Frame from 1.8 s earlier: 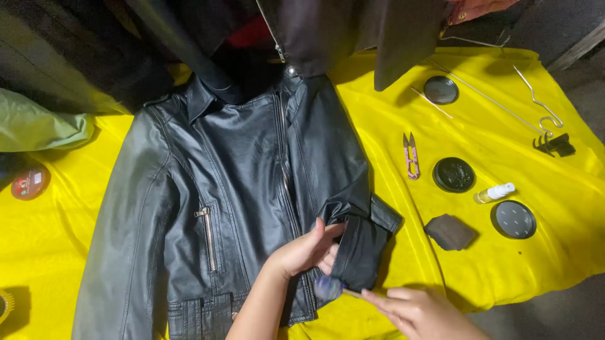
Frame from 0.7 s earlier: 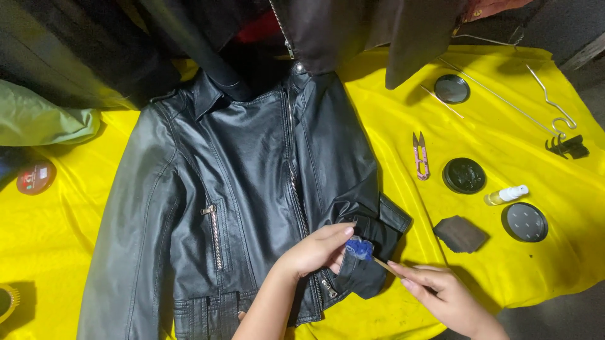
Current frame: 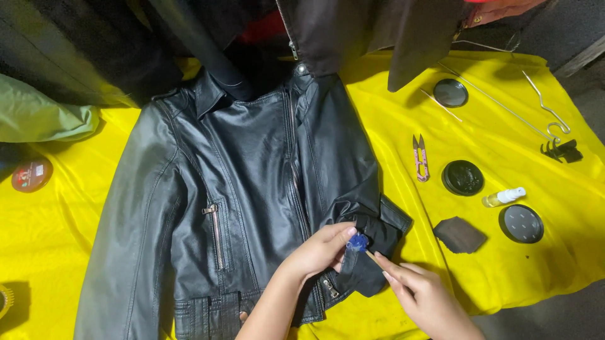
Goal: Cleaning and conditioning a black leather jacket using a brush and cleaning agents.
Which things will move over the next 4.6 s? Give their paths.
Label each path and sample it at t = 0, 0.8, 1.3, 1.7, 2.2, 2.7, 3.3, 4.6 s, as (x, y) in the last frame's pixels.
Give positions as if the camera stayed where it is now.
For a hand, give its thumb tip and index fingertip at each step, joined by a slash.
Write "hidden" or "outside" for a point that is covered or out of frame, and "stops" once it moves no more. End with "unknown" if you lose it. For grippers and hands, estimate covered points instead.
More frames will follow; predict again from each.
wooden stick with blue cloth tip: (372, 256) (382, 267) (384, 261) (386, 264) (390, 223) (355, 284) (413, 208) (493, 195)
black leather jacket: (250, 198) (250, 195) (250, 197) (250, 196) (250, 197) (249, 197) (250, 195) (252, 186)
left hand: (356, 229)/(357, 246) (365, 245)/(374, 238) (375, 255)/(381, 247) (378, 263)/(383, 256) (337, 221)/(348, 201) (321, 209)/(354, 203) (341, 216)/(357, 205) (358, 240)/(360, 245)
right hand: (388, 279)/(372, 254) (399, 290)/(389, 269) (406, 283)/(387, 260) (407, 282)/(385, 263) (406, 247)/(390, 219) (384, 300)/(359, 280) (427, 236)/(418, 214) (491, 211)/(490, 206)

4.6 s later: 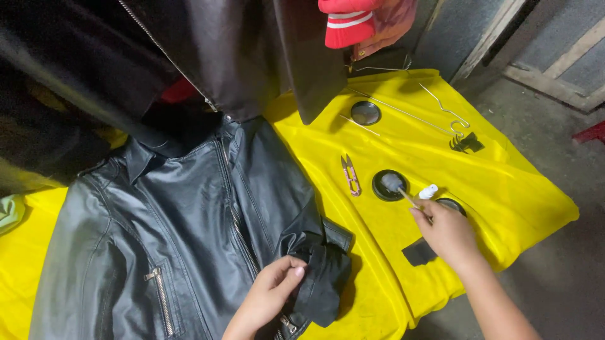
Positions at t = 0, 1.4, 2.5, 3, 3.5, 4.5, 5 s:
wooden stick with blue cloth tip: (408, 197) (412, 209) stops
dark brown cloth pad: (419, 252) (320, 312) (308, 318) (330, 289) (340, 253) (354, 252) (347, 264)
black leather jacket: (189, 240) (184, 251) stops
left hand: (302, 268)/(308, 272) (286, 257)/(313, 260) (288, 255)/(317, 259) (288, 255)/(318, 264) (289, 256)/(318, 264) (293, 259)/(320, 265) (297, 263)/(321, 266)
right hand: (414, 212)/(416, 206) (304, 333)/(313, 303) (289, 319)/(304, 314) (313, 292)/(313, 278) (323, 259)/(328, 247) (339, 257)/(342, 243) (334, 269)/(336, 257)

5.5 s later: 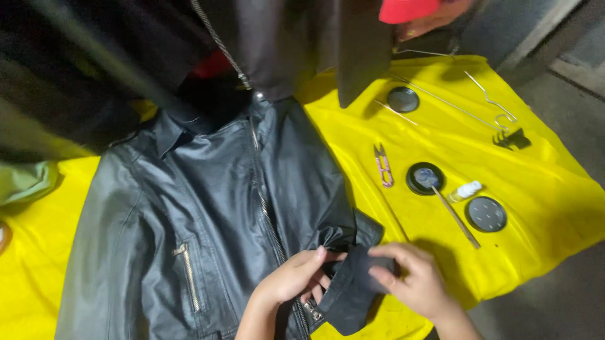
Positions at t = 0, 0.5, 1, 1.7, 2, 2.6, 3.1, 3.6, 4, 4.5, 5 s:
dark brown cloth pad: (383, 267) (439, 221) stops
small spray bottle with white top: (464, 192) (464, 192) (468, 186) (325, 308) (321, 309) (337, 285) (355, 260) (338, 287) (350, 266) (366, 245) (360, 260)
left hand: (324, 249)/(347, 259) (325, 247)/(346, 258) (329, 252)/(346, 257) (329, 252)/(346, 258) (329, 251)/(325, 275) (328, 250)/(330, 274) (327, 252)/(346, 258) (333, 256)/(333, 276) (331, 256)/(334, 275) (330, 257)/(345, 257) (332, 257)/(339, 271)
right hand: (374, 269)/(374, 255) (436, 225)/(452, 196) (457, 187)/(471, 184) (310, 311)/(320, 301) (309, 306)/(319, 299) (329, 282)/(343, 277) (341, 257)/(360, 257) (327, 283)/(339, 278) (335, 263)/(354, 262) (351, 241)/(367, 242) (342, 257)/(360, 257)

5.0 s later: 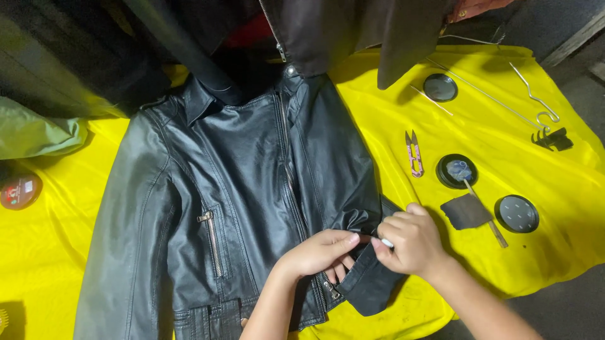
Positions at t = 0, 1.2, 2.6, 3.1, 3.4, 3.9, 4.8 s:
dark brown cloth pad: (466, 212) (466, 212) (466, 212) (466, 212) (466, 212) (463, 212) (363, 263)
small spray bottle with white top: (388, 244) (384, 254) (466, 251) (530, 217) (499, 188) stops
left hand: (359, 238)/(363, 253) (349, 227)/(370, 241) (353, 229)/(371, 241) (358, 237)/(372, 241) (359, 237)/(371, 241) (360, 240)/(372, 241) (356, 236)/(367, 250)
right hand: (370, 239)/(386, 241) (370, 248)/(387, 252) (445, 243)/(449, 244) (529, 204)/(537, 212) (494, 186)/(518, 174) (470, 212)/(489, 191) (368, 276)/(356, 252)

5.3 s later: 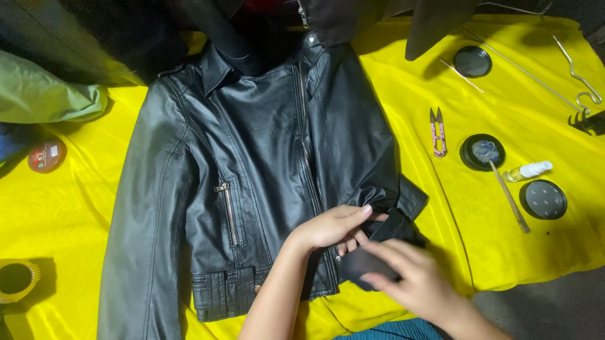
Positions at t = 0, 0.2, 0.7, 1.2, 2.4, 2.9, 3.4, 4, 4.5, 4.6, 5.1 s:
wooden stick with blue cloth tip: (504, 185) (504, 185) (504, 185) (504, 185) (516, 178) (470, 210) (447, 228) (357, 265) (367, 261) (369, 265) (358, 271)
dark brown cloth pad: (364, 267) (385, 239) (373, 259) (476, 202) (492, 195) stops
left hand: (370, 209)/(386, 219) (373, 210)/(373, 234) (370, 209)/(386, 221) (371, 211)/(387, 221) (375, 215)/(390, 223) (371, 208)/(388, 221) (372, 206)/(390, 218) (356, 282)/(348, 284) (370, 269)/(373, 258) (370, 276)/(373, 257) (356, 282)/(353, 260)
right hand: (365, 278)/(365, 243) (382, 241)/(381, 217) (378, 261)/(374, 234) (472, 206)/(487, 184) (530, 196)/(526, 181) (499, 240)/(492, 223) (475, 259)/(464, 237) (367, 322)/(358, 293) (396, 276)/(403, 239) (388, 270)/(391, 237) (387, 276)/(384, 260)

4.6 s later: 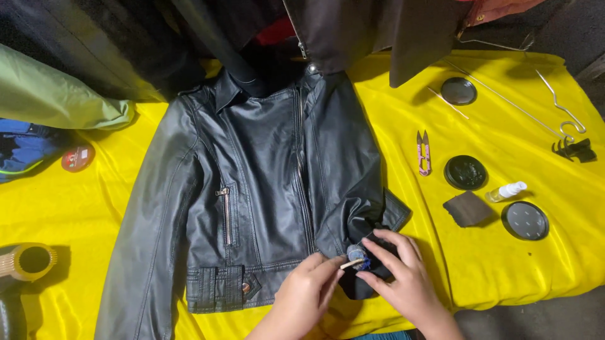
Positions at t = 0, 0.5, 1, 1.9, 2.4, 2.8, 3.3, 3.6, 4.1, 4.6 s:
wooden stick with blue cloth tip: (343, 266) (334, 271) (327, 292) (323, 304) (319, 287) (312, 274) (321, 270) (322, 275) (319, 277) (319, 283)
left hand: (341, 274)/(346, 258) (333, 283)/(332, 263) (329, 300)/(325, 291) (325, 311)/(328, 296) (333, 294)/(327, 306) (325, 292)/(330, 275) (308, 284)/(306, 281) (310, 288)/(319, 271) (307, 292)/(318, 270) (316, 296)/(315, 279)
right hand: (361, 272)/(364, 240) (358, 277)/(356, 261) (364, 306)/(362, 278) (357, 325)/(354, 297) (349, 297)/(333, 284) (355, 283)/(344, 267) (357, 280)/(353, 261) (350, 291)/(343, 267) (342, 295)/(334, 271) (351, 297)/(340, 269)

